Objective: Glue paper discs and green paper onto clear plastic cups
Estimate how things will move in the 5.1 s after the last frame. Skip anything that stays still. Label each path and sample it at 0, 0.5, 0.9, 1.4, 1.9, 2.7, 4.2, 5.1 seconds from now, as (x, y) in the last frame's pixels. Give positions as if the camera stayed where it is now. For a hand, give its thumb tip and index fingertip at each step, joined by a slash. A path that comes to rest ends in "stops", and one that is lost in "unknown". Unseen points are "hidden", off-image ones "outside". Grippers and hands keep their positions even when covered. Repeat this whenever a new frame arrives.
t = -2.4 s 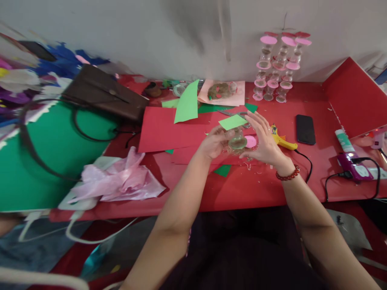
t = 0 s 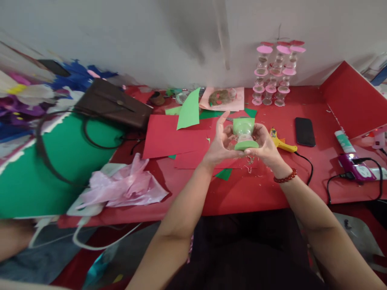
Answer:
clear plastic hourglass-shaped cup with green paper ends: (244, 135) (241, 134) (242, 137) (246, 138) (247, 143) (244, 147) (244, 143) (243, 150)
left hand: (246, 153)/(229, 110) (239, 145)/(226, 111) (241, 151)/(228, 109) (245, 160)/(237, 115) (234, 138)/(237, 126) (236, 136)/(239, 133) (240, 137)/(239, 136) (237, 138)/(237, 137)
right hand: (243, 153)/(247, 127) (251, 133)/(247, 130) (252, 134)/(250, 133) (257, 136)/(256, 134) (259, 136)/(256, 135) (253, 138)/(249, 137) (255, 135)/(252, 136) (252, 139)/(248, 139)

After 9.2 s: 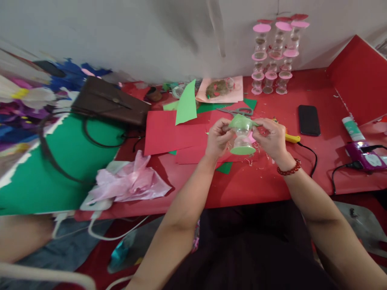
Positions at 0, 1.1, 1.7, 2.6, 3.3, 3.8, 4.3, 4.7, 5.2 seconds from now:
clear plastic hourglass-shaped cup with green paper ends: (242, 136) (243, 144) (244, 132) (245, 138) (247, 145) (243, 137) (245, 138) (244, 138) (242, 137)
left hand: (238, 128)/(232, 127) (243, 131)/(240, 130) (232, 120)/(238, 126) (236, 128)/(239, 126) (242, 136)/(244, 134) (242, 130)/(245, 127) (242, 129)/(245, 124) (240, 128)/(242, 125) (238, 125)/(239, 123)
right hand: (254, 128)/(248, 129) (251, 130)/(243, 129) (257, 123)/(248, 120) (255, 126)/(248, 126) (249, 133)/(245, 133) (250, 129)/(244, 126) (249, 128)/(243, 127) (252, 127)/(244, 125) (253, 126)/(247, 125)

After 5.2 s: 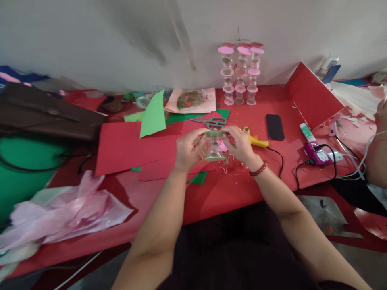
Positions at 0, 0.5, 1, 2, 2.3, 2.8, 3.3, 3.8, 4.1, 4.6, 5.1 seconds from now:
clear plastic hourglass-shaped cup with green paper ends: (213, 146) (217, 144) (217, 141) (215, 140) (215, 141) (211, 141) (202, 142) (206, 139) (208, 139) (188, 129) (167, 120)
left hand: (207, 135)/(210, 133) (209, 134)/(211, 131) (210, 134)/(210, 129) (213, 135)/(210, 132) (217, 138)/(211, 135) (213, 138)/(212, 134) (208, 136)/(205, 131) (205, 133)/(204, 129) (197, 128)/(206, 128) (142, 122)/(183, 114) (152, 120)/(172, 117)
right hand: (223, 135)/(217, 134) (226, 131)/(221, 131) (225, 131)/(221, 132) (222, 136)/(219, 134) (220, 138)/(218, 136) (222, 135)/(219, 139) (232, 123)/(227, 132) (215, 130)/(212, 128) (219, 125)/(216, 130) (197, 112)/(194, 115) (217, 125)/(217, 121)

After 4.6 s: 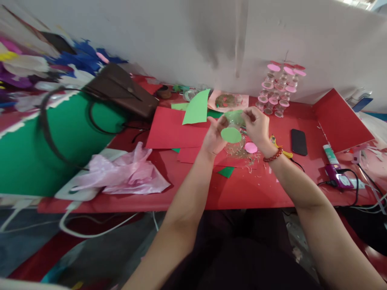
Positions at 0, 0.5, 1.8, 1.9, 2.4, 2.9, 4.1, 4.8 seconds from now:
clear plastic hourglass-shaped cup with green paper ends: (233, 127) (220, 116) (234, 127) stops
scissors with grey-green handles: (242, 125) (243, 126) (254, 135) stops
left hand: (210, 114)/(233, 114) (212, 114)/(222, 115) (231, 126)/(235, 119) (232, 126)/(235, 121) (231, 127)/(232, 114) (231, 128)/(233, 116) (234, 128)/(235, 115) (231, 125)/(233, 112)
right hand: (243, 115)/(240, 117) (246, 129)/(246, 126) (254, 147)/(254, 135) (253, 147)/(253, 135) (255, 146)/(252, 133) (254, 146)/(252, 135) (253, 145)/(253, 135) (251, 145)/(250, 141)

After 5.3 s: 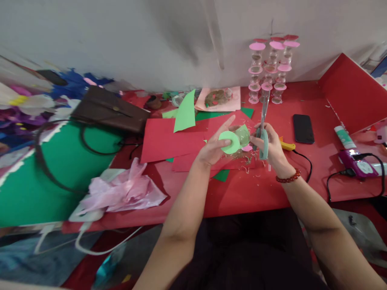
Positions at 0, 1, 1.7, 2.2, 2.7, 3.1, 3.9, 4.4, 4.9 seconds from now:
clear plastic hourglass-shaped cup with green paper ends: (235, 139) (224, 122) (224, 122) (222, 122) (226, 127) (225, 129) (238, 138) (243, 135) (218, 121)
scissors with grey-green handles: (263, 129) (250, 129) (249, 131) (252, 134) (251, 130) (251, 131) (263, 128) (267, 126) (254, 132)
left hand: (232, 141)/(232, 114) (214, 123)/(219, 118) (214, 124)/(222, 114) (213, 126)/(217, 110) (218, 131)/(219, 110) (216, 132)/(219, 110) (232, 138)/(228, 112) (239, 143)/(238, 122) (210, 121)/(213, 117)
right hand: (248, 134)/(256, 129) (244, 141)/(250, 131) (242, 140)/(248, 136) (245, 142)/(251, 143) (248, 140)/(251, 135) (249, 141)/(248, 134) (248, 138)/(257, 129) (252, 131)/(259, 127) (249, 134)/(248, 136)

